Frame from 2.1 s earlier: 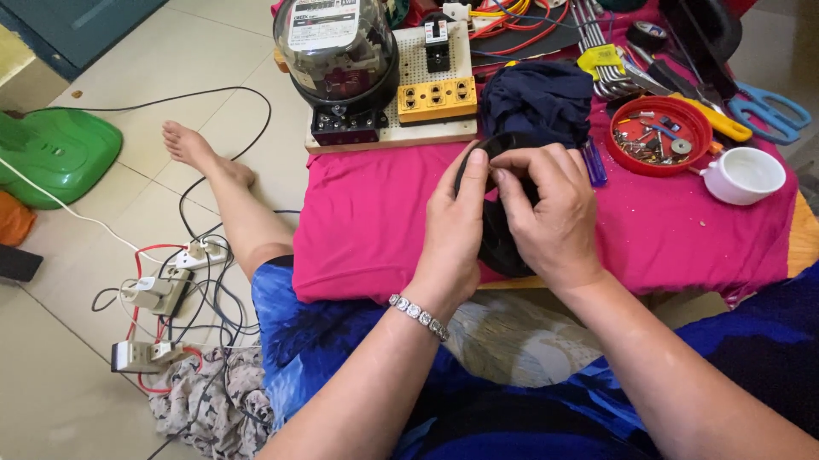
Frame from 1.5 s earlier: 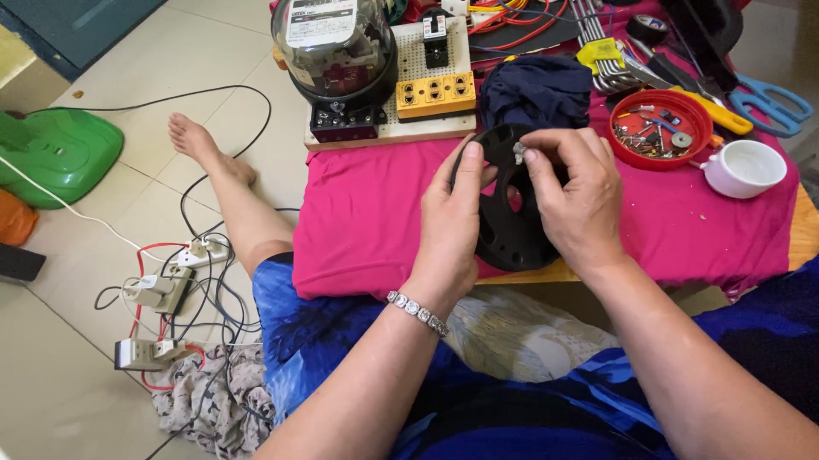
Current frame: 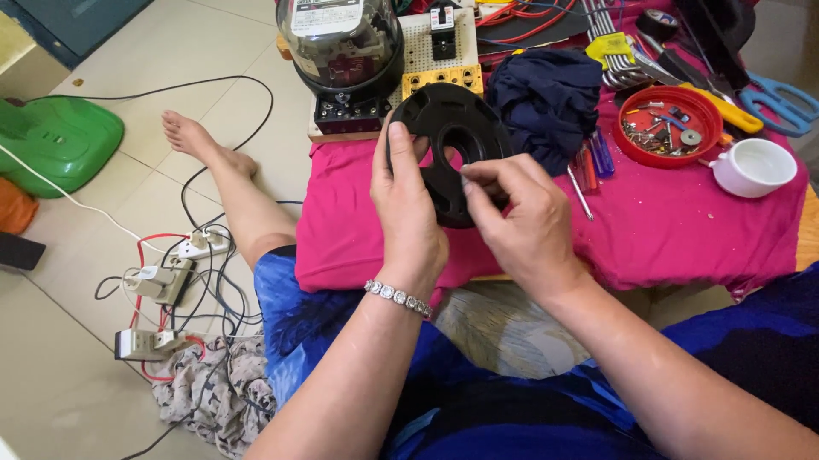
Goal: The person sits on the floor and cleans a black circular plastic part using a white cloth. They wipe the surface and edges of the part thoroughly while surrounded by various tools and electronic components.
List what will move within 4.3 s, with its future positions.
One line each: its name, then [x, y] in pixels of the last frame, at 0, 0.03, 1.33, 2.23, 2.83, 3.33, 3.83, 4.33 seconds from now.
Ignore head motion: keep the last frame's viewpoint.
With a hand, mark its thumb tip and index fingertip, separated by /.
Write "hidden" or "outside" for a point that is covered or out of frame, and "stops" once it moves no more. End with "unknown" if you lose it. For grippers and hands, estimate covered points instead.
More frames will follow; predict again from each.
black circular plastic part: [450, 153] [451, 153] [517, 189] [451, 150] [513, 192] [513, 209] [512, 213] [496, 169]
small grey cotton wad: [463, 180] [461, 183] [526, 133] [463, 178] [551, 125] [512, 134] [503, 143] [472, 166]
left hand: [394, 125]/[390, 112] [394, 125]/[390, 112] [464, 136]/[471, 130] [377, 128]/[386, 115] [452, 135]/[466, 134] [454, 134]/[490, 137] [439, 134]/[489, 142] [442, 117]/[438, 116]
right hand: [468, 189]/[460, 172] [464, 190]/[457, 174] [533, 145]/[530, 131] [471, 191]/[466, 179] [556, 136]/[556, 124] [522, 145]/[515, 132] [518, 149]/[508, 139] [488, 174]/[478, 163]

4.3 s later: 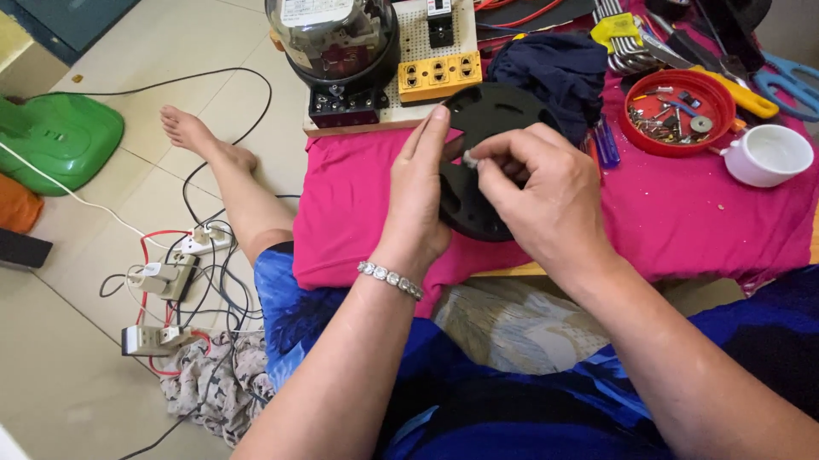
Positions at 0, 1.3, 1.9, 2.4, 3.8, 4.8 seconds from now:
black circular plastic part: [496, 161] [471, 153] [489, 154] [464, 181] [430, 155] [411, 161]
small grey cotton wad: [470, 158] [541, 126] [575, 154] hidden hidden hidden
left hand: [439, 108]/[436, 107] [397, 121]/[427, 113] [416, 143]/[436, 139] [425, 161]/[443, 156] [351, 138]/[388, 132] [338, 147]/[364, 143]
right hand: [486, 167]/[476, 156] [554, 129]/[548, 127] [557, 116]/[529, 117] [509, 160]/[494, 151] [528, 359]/[500, 356] [475, 337]/[458, 291]

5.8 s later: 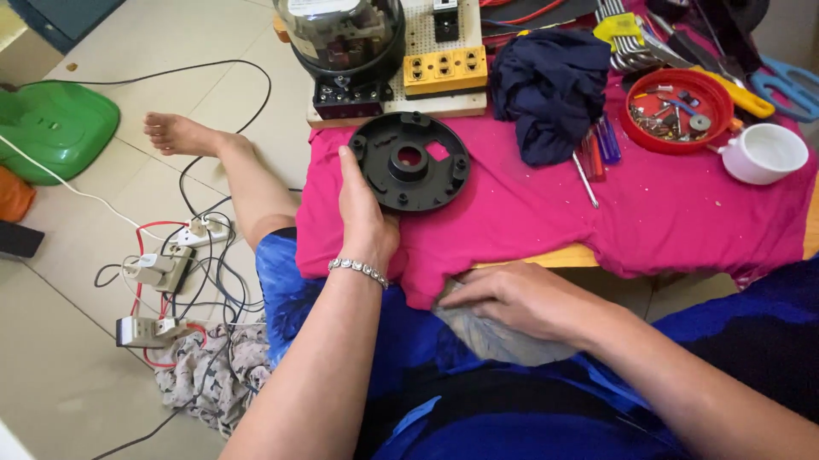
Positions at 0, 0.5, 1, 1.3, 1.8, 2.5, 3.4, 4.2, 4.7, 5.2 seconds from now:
black circular plastic part: [408, 162] [410, 164] [396, 165] [394, 162] [381, 162] [381, 192] [408, 151] stops
dark navy cloth: [550, 89] [550, 89] [550, 89] [550, 89] [550, 89] [550, 89] [538, 81] outside outside outside
pink table cloth: [537, 204] [537, 204] [537, 204] [537, 204] [537, 204] [518, 223] [536, 225] stops
left hand: [338, 147]/[362, 147] [341, 153]/[373, 148] [354, 166]/[335, 140] [354, 169]/[336, 147] [329, 146]/[327, 143] [328, 165]/[331, 162] [399, 121]/[402, 120] [513, 60]/[516, 42] outside outside
right hand: [475, 313]/[437, 306] [590, 354]/[563, 330] [595, 295]/[596, 308] [566, 218]/[586, 239] [615, 179]/[610, 175] [553, 290]/[548, 291] [538, 129]/[545, 99] [557, 60]/[549, 49] outside outside

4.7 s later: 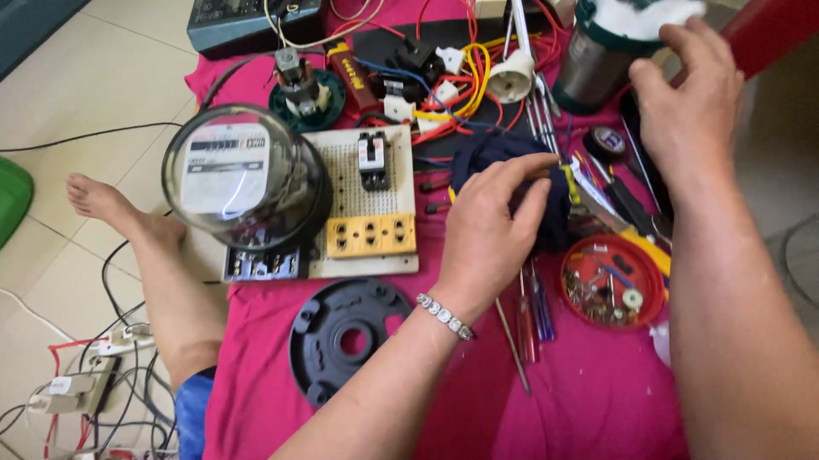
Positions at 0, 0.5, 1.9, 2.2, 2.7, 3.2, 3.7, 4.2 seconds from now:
large white cotton wad: [640, 17] [619, 12] [587, 109] [579, 172] [585, 193] [567, 206] [614, 131] outside
small white cotton tuft: hidden hidden hidden hidden hidden hidden [470, 95] [489, 107]
left hand: [544, 189]/[552, 161] [558, 137]/[565, 114] [520, 121]/[538, 117] [537, 110]/[531, 96] [521, 74]/[546, 121] [502, 122]/[512, 131] [467, 102]/[465, 91] [483, 104]/[494, 105]
right hand: [648, 70]/[667, 32] [658, 0]/outside [589, 103]/[584, 60] [581, 170]/[548, 158] [548, 181]/[560, 184] [527, 178]/[527, 182] [641, 83]/[645, 51] outside

